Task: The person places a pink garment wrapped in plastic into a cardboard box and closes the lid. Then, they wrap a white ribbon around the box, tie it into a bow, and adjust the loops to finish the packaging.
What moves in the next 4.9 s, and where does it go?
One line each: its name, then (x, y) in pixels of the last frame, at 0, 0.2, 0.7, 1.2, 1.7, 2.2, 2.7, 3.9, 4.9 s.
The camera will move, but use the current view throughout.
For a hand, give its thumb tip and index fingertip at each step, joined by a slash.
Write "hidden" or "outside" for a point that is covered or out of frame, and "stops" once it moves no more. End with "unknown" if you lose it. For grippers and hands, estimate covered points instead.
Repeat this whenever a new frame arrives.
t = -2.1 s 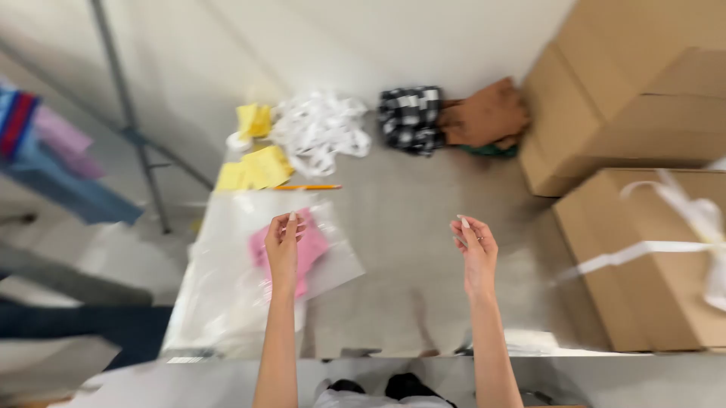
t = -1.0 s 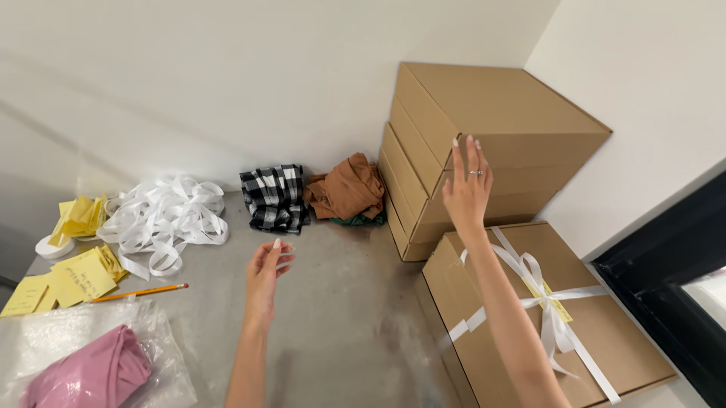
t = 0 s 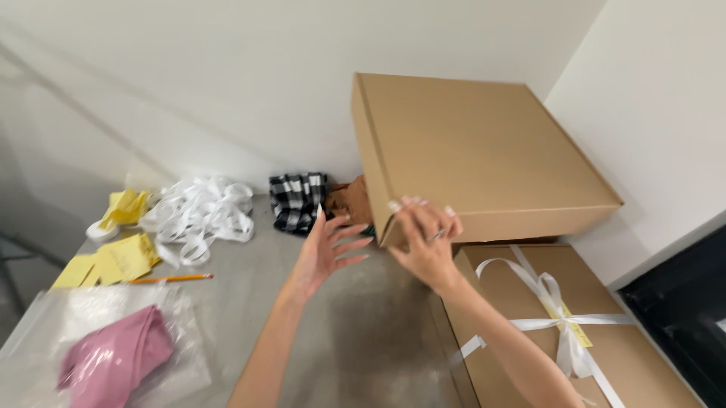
brown cardboard box with hinged lid: (471, 156) (404, 167) (316, 249) (328, 275) (335, 286) (336, 306) (341, 264) stops
left hand: (325, 211)/(352, 218) (331, 227)/(318, 226) (229, 313)/(236, 315) (205, 330)/(230, 327) (250, 343)/(239, 365) (220, 299)/(224, 336) (196, 167)/(234, 178) (55, 381)/(66, 391) outside
right hand: (395, 241)/(398, 212) (349, 279)/(339, 268) (399, 287)/(445, 263) (405, 319)/(419, 330) (405, 325)/(414, 338) (446, 301)/(459, 296) (477, 204)/(483, 189) (239, 337)/(241, 340) (185, 326)/(188, 326)

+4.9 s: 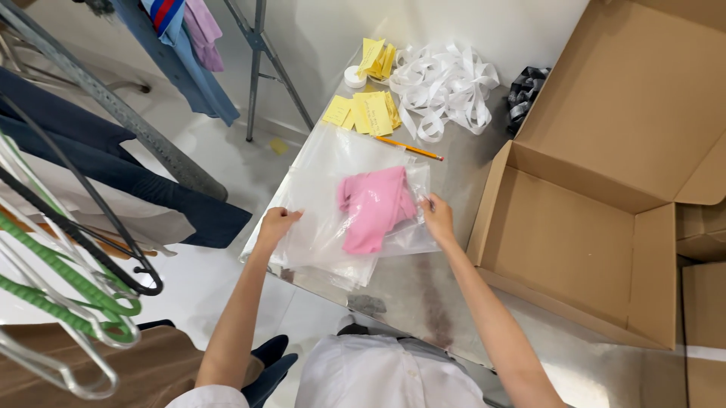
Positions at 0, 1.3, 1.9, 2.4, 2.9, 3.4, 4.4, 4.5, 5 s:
brown cardboard box with hinged lid: (596, 198) (596, 198) (613, 190) (596, 218) (611, 274) (619, 273) (583, 252) (580, 248) (577, 236)
pink garment in clear plastic bag: (375, 207) (585, 233) (588, 227) (588, 227) hidden hidden hidden hidden hidden
left hand: (300, 213)/(292, 222) (525, 193)/(528, 182) (558, 127)/(553, 121) (526, 172)/(529, 169) (570, 236)/(543, 212) (567, 269)/(535, 240) (526, 259)/(486, 249) (525, 259)/(486, 249) (528, 259)/(504, 244)
right hand: (424, 200)/(422, 200) (657, 252)/(667, 247) (709, 235)/(702, 234) outside (714, 328)/outside outside (690, 318)/(697, 305) (693, 322)/(694, 311) (614, 332)/(676, 331)

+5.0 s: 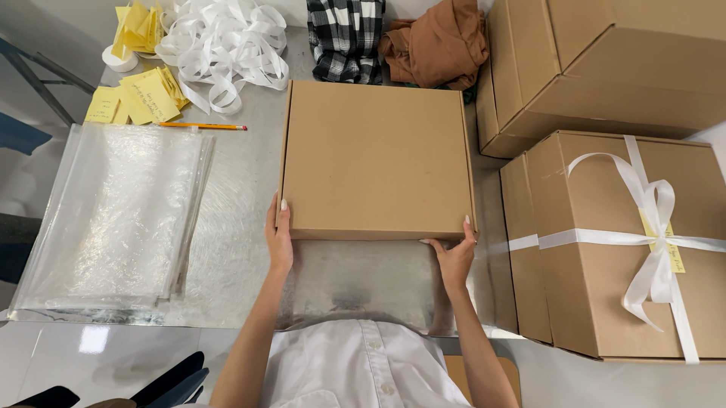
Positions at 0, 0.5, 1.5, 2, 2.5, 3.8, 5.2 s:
long white ribbon: hidden hidden (228, 82) (281, 114) (395, 163) (409, 185) (300, 173)
left hand: (288, 201)/(281, 192) (283, 192)/(278, 184) (236, 103)/(238, 101) (270, 127)/(276, 122) (296, 161)/(300, 155) (360, 179)/(359, 182) (68, 191)/(85, 213)
right hand: (427, 239)/(470, 220) (454, 188)/(454, 180) (320, 120)/(318, 115) (310, 84)/(293, 79) (509, 156)/(524, 151) (489, 176)/(476, 186) (459, 164)/(458, 167)

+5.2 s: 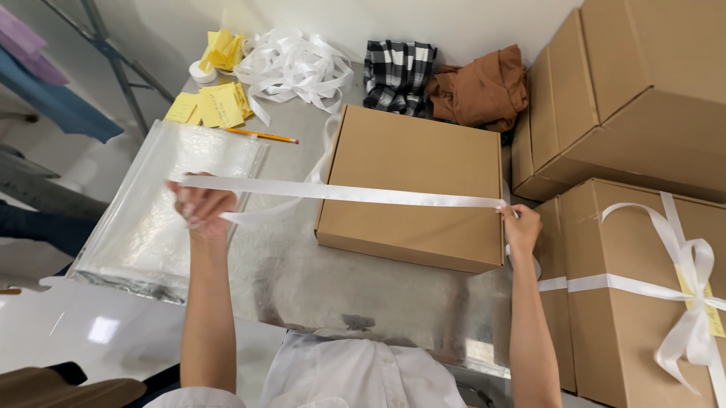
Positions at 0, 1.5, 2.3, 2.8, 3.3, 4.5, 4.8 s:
long white ribbon: (357, 195) (443, 218) (451, 198) (456, 205) (427, 198) (411, 187) (411, 186)
left hand: (171, 182)/(179, 202) (392, 200)/(387, 193) (437, 202)/(435, 182) (435, 199)/(431, 203) (411, 199)/(411, 200) (329, 172)/(328, 181) (328, 175)/(328, 177)
right hand: (503, 208)/(502, 211) (526, 230)/(525, 226) (487, 207)/(484, 200) (507, 224)/(508, 214) (449, 201)/(450, 206) (496, 216)/(492, 212) (491, 218)/(488, 213)

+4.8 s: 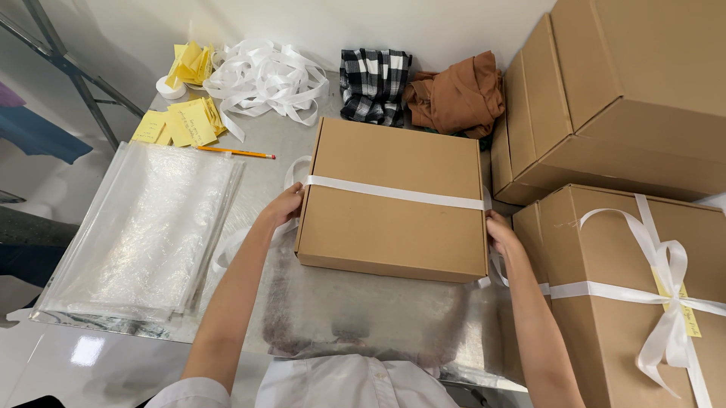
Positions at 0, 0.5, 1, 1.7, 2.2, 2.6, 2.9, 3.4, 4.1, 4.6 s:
brown cardboard box with hinged lid: (395, 197) (407, 149) (400, 129) stops
long white ribbon: (395, 193) (272, 204) (292, 189) (347, 177) (406, 195) (409, 188) (406, 201) (388, 211) (407, 181) (396, 177)
left hand: (308, 186)/(309, 188) (287, 164)/(286, 172) (283, 140)/(298, 136) (355, 178)/(362, 171) (414, 192)/(416, 188) (418, 174)/(420, 178) (402, 187)/(414, 190) (389, 218)/(395, 233) (277, 212)/(281, 208) (249, 170)/(251, 165)
right hand: (477, 221)/(474, 216) (496, 189)/(489, 192) (520, 168)/(510, 175) (499, 178)/(488, 185) (423, 184)/(419, 181) (424, 175)/(422, 177) (417, 185)/(415, 187) (391, 188)/(393, 194) (411, 169)/(409, 171) (401, 167)/(398, 169)

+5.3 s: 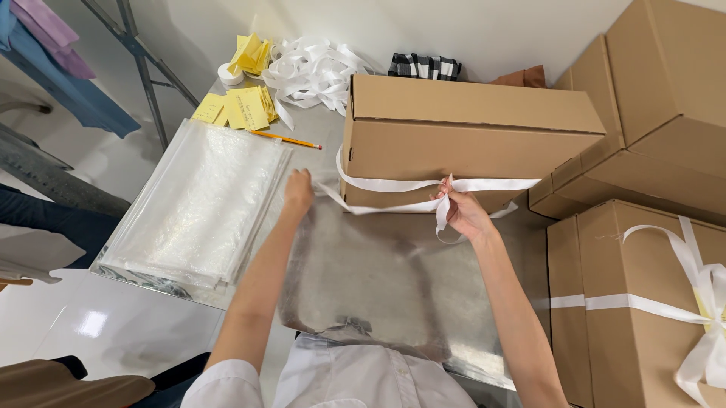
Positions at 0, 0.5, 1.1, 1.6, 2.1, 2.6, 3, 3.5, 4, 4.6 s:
long white ribbon: (442, 190) (442, 195) (434, 196) (437, 195) (442, 191) (424, 203) (427, 206) (419, 206) (431, 216) (425, 212)
left hand: (304, 187)/(305, 181) (292, 155)/(297, 149) (310, 197)/(301, 181) (326, 173)/(332, 162) (303, 162)/(302, 161) (392, 194)/(401, 191) (393, 186)/(404, 183) (394, 188)/(392, 189) (431, 209)/(435, 203) (428, 197)/(430, 201)
right hand: (447, 178)/(443, 180) (448, 183)/(444, 184) (440, 183)/(437, 185) (438, 180)/(434, 183) (442, 175)/(440, 177) (427, 190)/(423, 192) (432, 195)/(425, 198) (434, 199)/(426, 200) (445, 203)/(438, 202) (423, 208)/(424, 199)

